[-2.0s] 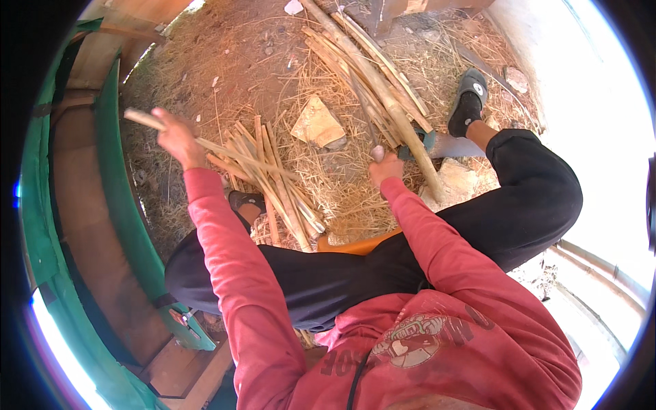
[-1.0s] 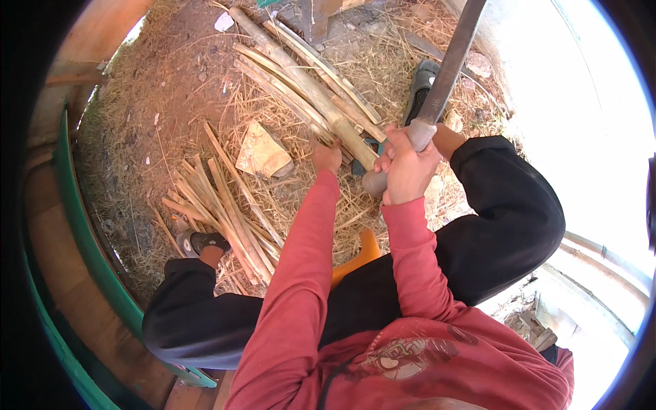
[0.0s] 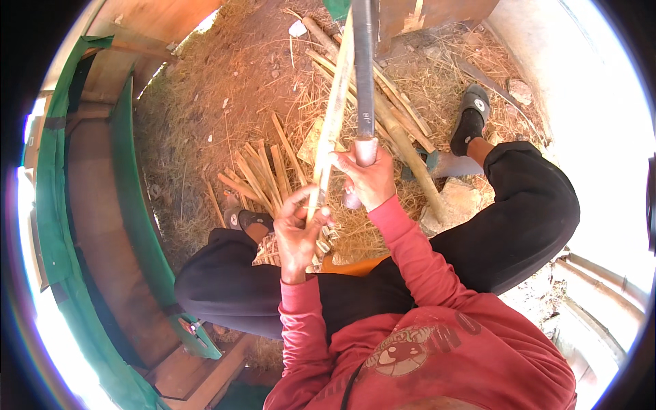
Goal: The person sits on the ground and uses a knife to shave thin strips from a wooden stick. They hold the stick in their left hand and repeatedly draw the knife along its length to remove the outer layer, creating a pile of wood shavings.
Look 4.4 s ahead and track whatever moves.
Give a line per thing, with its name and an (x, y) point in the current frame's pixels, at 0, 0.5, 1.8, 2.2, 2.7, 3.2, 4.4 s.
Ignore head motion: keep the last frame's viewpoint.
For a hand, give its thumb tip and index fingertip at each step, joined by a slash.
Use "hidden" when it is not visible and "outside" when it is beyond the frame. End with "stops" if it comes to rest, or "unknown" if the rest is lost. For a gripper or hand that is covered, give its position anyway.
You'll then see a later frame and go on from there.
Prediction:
machete with a pale handle: (365, 97) (340, 92) (322, 172) (315, 174) (309, 165) (317, 179) (330, 178)
split bamboo stick: (334, 113) (321, 128) (283, 145) (283, 145) (281, 145) (286, 149) (293, 144)
left hand: (329, 210)/(310, 185) (329, 160)/(326, 155) (191, 149)/(237, 145) (223, 139)/(248, 149) (215, 139)/(245, 147) (217, 151)/(239, 157) (240, 126)/(255, 135)
right hand: (335, 156)/(347, 158) (327, 175)/(338, 157) (349, 235)/(369, 232) (350, 245)/(366, 239) (353, 246)/(367, 239) (364, 244)/(367, 230) (374, 241)/(378, 226)

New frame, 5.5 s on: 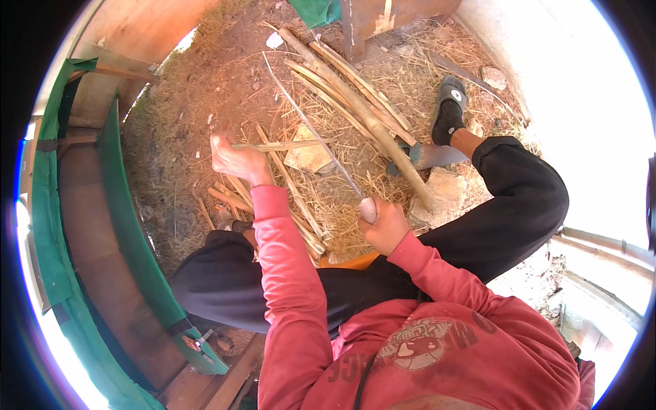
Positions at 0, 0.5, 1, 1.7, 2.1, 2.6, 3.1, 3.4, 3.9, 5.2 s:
machete with a pale handle: (323, 143) (297, 175) (287, 164) (285, 176) (309, 159) (321, 160) (325, 169) (333, 149) (417, 88) (343, 102)
split bamboo stick: (277, 147) (260, 153) (245, 163) (245, 165) (246, 162) (245, 160) (225, 171) (240, 200) hidden hidden
wide split bamboo stick: hidden hidden hidden hidden hidden hidden hidden (333, 104) (333, 99) (198, 137)
left hand: (227, 135)/(235, 142) (197, 151)/(208, 161) (190, 152)/(203, 164) (183, 165)/(196, 176) (185, 156)/(198, 168) (173, 169)/(187, 176) (154, 166)/(165, 176) (167, 133)/(178, 142) (366, 133)/(358, 138) (184, 135)/(194, 121)
right hand: (364, 219)/(366, 203) (353, 225)/(353, 212) (345, 236)/(345, 222) (344, 232)/(343, 219) (345, 211)/(347, 198) (348, 204)/(350, 197) (350, 206)/(357, 198) (350, 188)/(356, 183) (389, 135)/(394, 139) (338, 164)/(343, 157)

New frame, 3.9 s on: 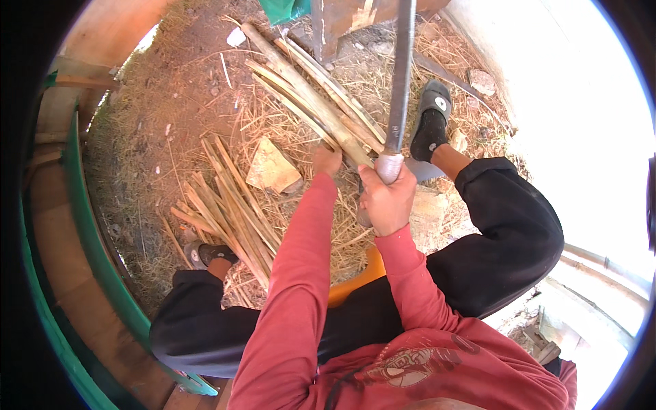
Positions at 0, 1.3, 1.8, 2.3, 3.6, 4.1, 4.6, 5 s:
machete with a pale handle: (398, 108) (304, 127) (314, 134) (309, 147) (282, 148) (268, 192) (268, 195) (278, 187)
wide split bamboo stick: (295, 110) (124, 230) (130, 234) (134, 215) (193, 238) (174, 234) stops
left hand: (333, 145)/(325, 149) (118, 202)/(129, 176) (100, 205)/(113, 185) (104, 190)/(119, 171) (155, 226)/(181, 232) (119, 212)/(152, 217) (123, 206)/(153, 222) (120, 203)/(150, 220)
right hand: (362, 168)/(368, 171) (302, 206)/(308, 194) (309, 207)/(312, 198) (307, 213)/(311, 205) (298, 220)/(309, 227) (306, 247)/(316, 245) (310, 248)/(319, 242) (316, 240)/(324, 234)

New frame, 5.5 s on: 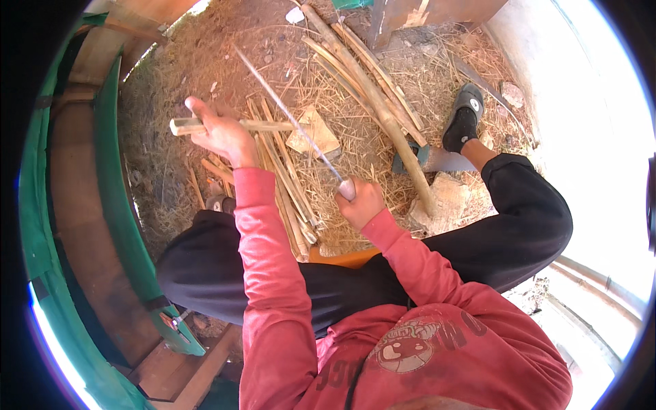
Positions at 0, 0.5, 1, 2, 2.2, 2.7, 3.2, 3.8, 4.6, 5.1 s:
machete with a pale handle: (297, 125) (290, 111) (308, 144) (310, 152) (296, 131) (309, 155) (316, 139) (303, 126) (284, 129) (301, 159)
wide split bamboo stick: (241, 125) (245, 113) (248, 113) (229, 129) (233, 124) (232, 129) (233, 130) (234, 128) (234, 129) (240, 127)
left hand: (188, 99)/(214, 122) (193, 83)/(217, 107) (201, 76)/(219, 100) (167, 107)/(193, 115) (170, 105)/(195, 116) (174, 105)/(196, 123) (173, 106)/(200, 126) (172, 108)/(197, 124) (172, 114)/(197, 123) (172, 109)/(201, 118)
right hand: (340, 194)/(344, 190) (337, 189)/(342, 182) (344, 191)/(348, 182) (334, 197)/(338, 195) (333, 198)/(336, 195) (337, 195)/(341, 191) (338, 192)/(341, 187) (325, 193)/(330, 195) (326, 196)/(328, 189) (326, 202)/(329, 196)

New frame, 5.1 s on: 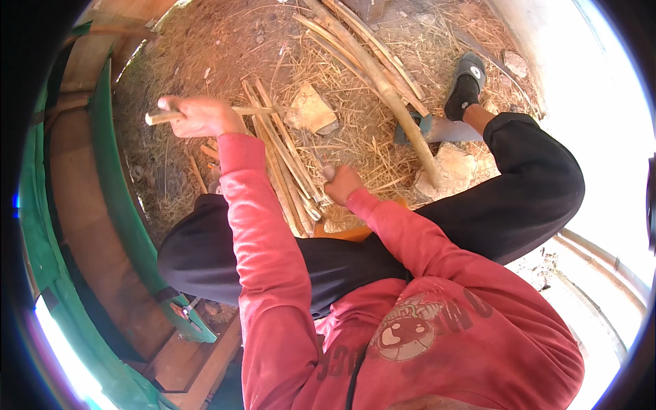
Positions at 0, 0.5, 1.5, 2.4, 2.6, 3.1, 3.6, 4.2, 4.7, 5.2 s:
machete with a pale handle: (299, 138) (313, 138) (278, 115) (331, 114) (352, 66) (449, 60) (470, 54) (386, 51) (339, 53) (317, 62)
wide split bamboo stick: (232, 111) (233, 114) (227, 120) (197, 167) (213, 154) hidden hidden hidden hidden hidden
split bamboo stick: hidden hidden hidden (342, 63) (342, 63) (342, 63) (339, 61) (315, 98) (322, 110) (246, 102)
left hand: (161, 101)/(191, 106) (161, 103)/(193, 108) (159, 117)/(186, 119) (112, 125)/(136, 127) (166, 96)/(174, 103) (348, 97)/(341, 85) (369, 88)/(366, 93) (314, 85)/(297, 82) (313, 138)/(307, 109) (188, 122)/(204, 120)
right hand: (327, 180)/(330, 174) (332, 178)/(338, 173) (322, 175)/(327, 166) (342, 152)/(353, 148) (353, 131)/(359, 133) (408, 102)/(412, 110) (419, 100)/(423, 109) (372, 113)/(376, 119) (326, 128)/(330, 132) (325, 132)/(336, 147)

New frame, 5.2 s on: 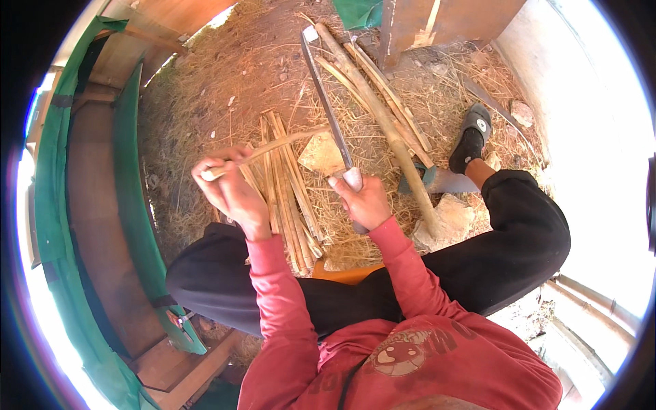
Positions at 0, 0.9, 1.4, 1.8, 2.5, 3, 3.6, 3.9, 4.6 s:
machete with a pale handle: (330, 115) (298, 182) (292, 169) (289, 177) (324, 187) (342, 172) (384, 137) (365, 191) (341, 139)
split bamboo stick: (264, 149) (264, 158) (259, 157) (258, 156) (272, 146) (294, 118) (295, 118) (289, 120) (277, 141)
left hand: (213, 163)/(227, 161) (197, 156)/(217, 173) (193, 155)/(216, 175) (184, 158)/(210, 167) (200, 132)/(232, 142) (247, 93)/(272, 108) (249, 90)/(273, 107) (241, 96)/(268, 110) (210, 134)/(230, 135)
right hand: (332, 181)/(341, 195) (337, 248)/(347, 248) (341, 251)/(348, 245) (344, 257)/(351, 249) (360, 246)/(369, 243) (365, 243)/(379, 242) (369, 235)/(376, 230) (377, 246)/(383, 251) (347, 233)/(354, 234)

